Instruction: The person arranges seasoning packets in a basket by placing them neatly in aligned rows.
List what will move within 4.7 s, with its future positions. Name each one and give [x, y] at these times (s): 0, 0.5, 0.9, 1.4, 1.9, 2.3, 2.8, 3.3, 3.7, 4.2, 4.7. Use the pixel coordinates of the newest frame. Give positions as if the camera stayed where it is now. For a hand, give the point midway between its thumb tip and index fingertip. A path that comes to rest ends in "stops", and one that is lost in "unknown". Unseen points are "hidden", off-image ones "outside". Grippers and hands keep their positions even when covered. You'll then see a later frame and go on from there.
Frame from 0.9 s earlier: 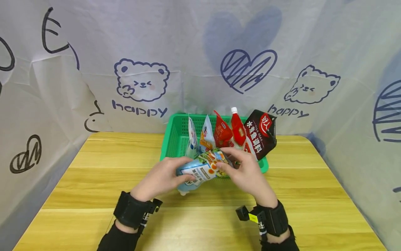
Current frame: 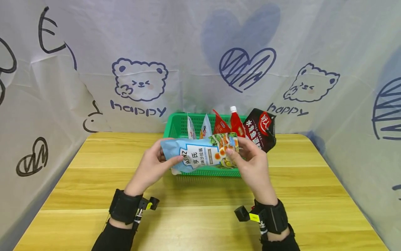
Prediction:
light blue Heinz salad dressing pouch: [200, 154] [198, 153] [199, 159] [200, 170] [199, 172] [197, 175] [193, 177] [184, 165] [178, 149] [170, 136] [176, 133]
left hand: [181, 149] [180, 150] [181, 153] [187, 162] [187, 161] [185, 157] [182, 158] [172, 143] [168, 126] [170, 118] [173, 118]
right hand: [225, 145] [222, 146] [221, 146] [207, 165] [205, 169] [205, 173] [200, 172] [209, 161] [209, 164] stops

